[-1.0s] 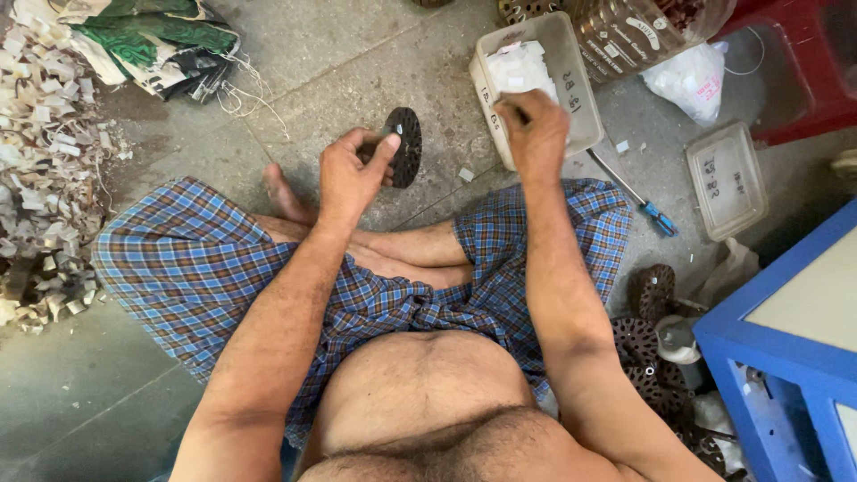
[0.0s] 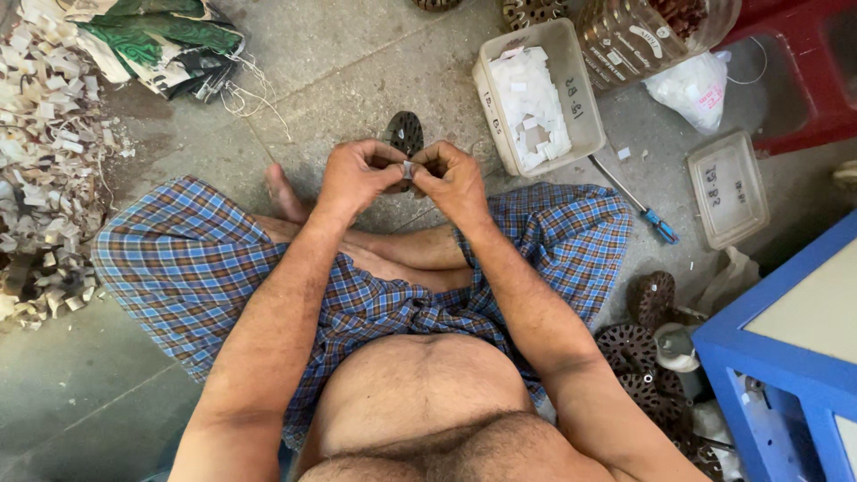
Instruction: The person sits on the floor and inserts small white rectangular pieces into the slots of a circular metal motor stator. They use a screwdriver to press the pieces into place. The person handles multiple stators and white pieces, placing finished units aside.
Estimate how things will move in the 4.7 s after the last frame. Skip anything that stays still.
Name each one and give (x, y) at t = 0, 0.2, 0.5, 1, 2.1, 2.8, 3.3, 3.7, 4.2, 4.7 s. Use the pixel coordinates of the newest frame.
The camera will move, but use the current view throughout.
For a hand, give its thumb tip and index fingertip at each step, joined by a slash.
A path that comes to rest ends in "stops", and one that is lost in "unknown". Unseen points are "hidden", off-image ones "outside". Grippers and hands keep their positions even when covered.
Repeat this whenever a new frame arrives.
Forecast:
translucent plastic tub of white pieces: (540, 98) (540, 98) (540, 98) (540, 98) (540, 98) (540, 98) (539, 99) (522, 112) stops
small white rectangular piece: (407, 169) (402, 165) (398, 157) (385, 151) (386, 150) hidden hidden hidden hidden hidden
small white rectangular piece: hidden hidden hidden hidden hidden hidden hidden hidden (401, 150) (403, 168)
left hand: (405, 167)/(402, 159) (401, 164)/(393, 161) (392, 155)/(388, 151) (392, 167)/(377, 146) (393, 164)/(379, 146) (395, 173)/(380, 139) (395, 160)/(383, 140) (399, 148)/(389, 144) (399, 159)/(400, 155) (399, 163)/(395, 160)
right hand: (413, 166)/(415, 164) (408, 174)/(406, 157) (405, 169)/(404, 150) (402, 159)/(404, 147) (404, 154)/(406, 147) (493, 112)/(499, 96) (513, 135)/(511, 128) (488, 119)/(490, 107) (414, 153)/(411, 138) (407, 167)/(410, 161)

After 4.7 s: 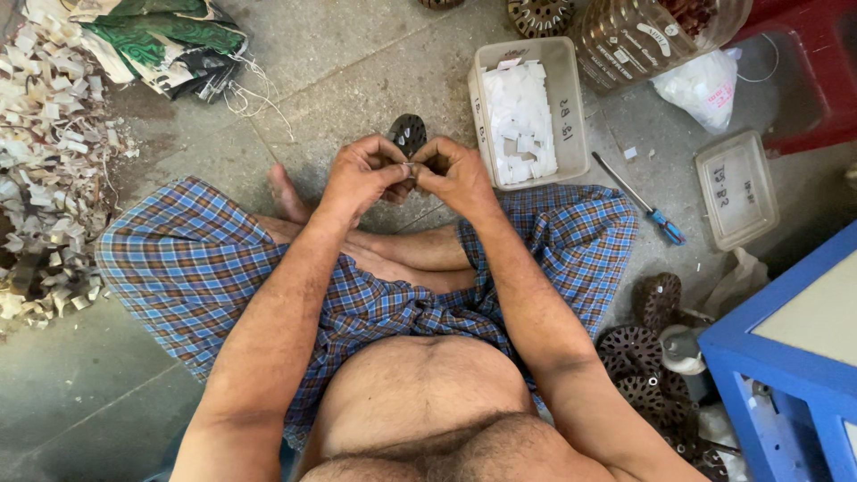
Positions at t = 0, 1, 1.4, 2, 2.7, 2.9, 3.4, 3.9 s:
small white rectangular piece: (410, 170) (391, 156) (393, 153) (392, 157) (388, 155) (389, 153) hidden hidden
left hand: (406, 164)/(402, 162) (396, 169)/(384, 151) (401, 169)/(390, 154) (397, 168)/(384, 153) (394, 166)/(381, 149) (394, 165)/(382, 148) (401, 162)/(382, 147) (405, 158)/(391, 132)
right hand: (413, 169)/(417, 163) (406, 161)/(407, 150) (405, 165)/(405, 150) (404, 162)/(407, 151) (403, 162)/(402, 150) (405, 164)/(401, 150) (473, 134)/(479, 119) (507, 147)/(519, 141)

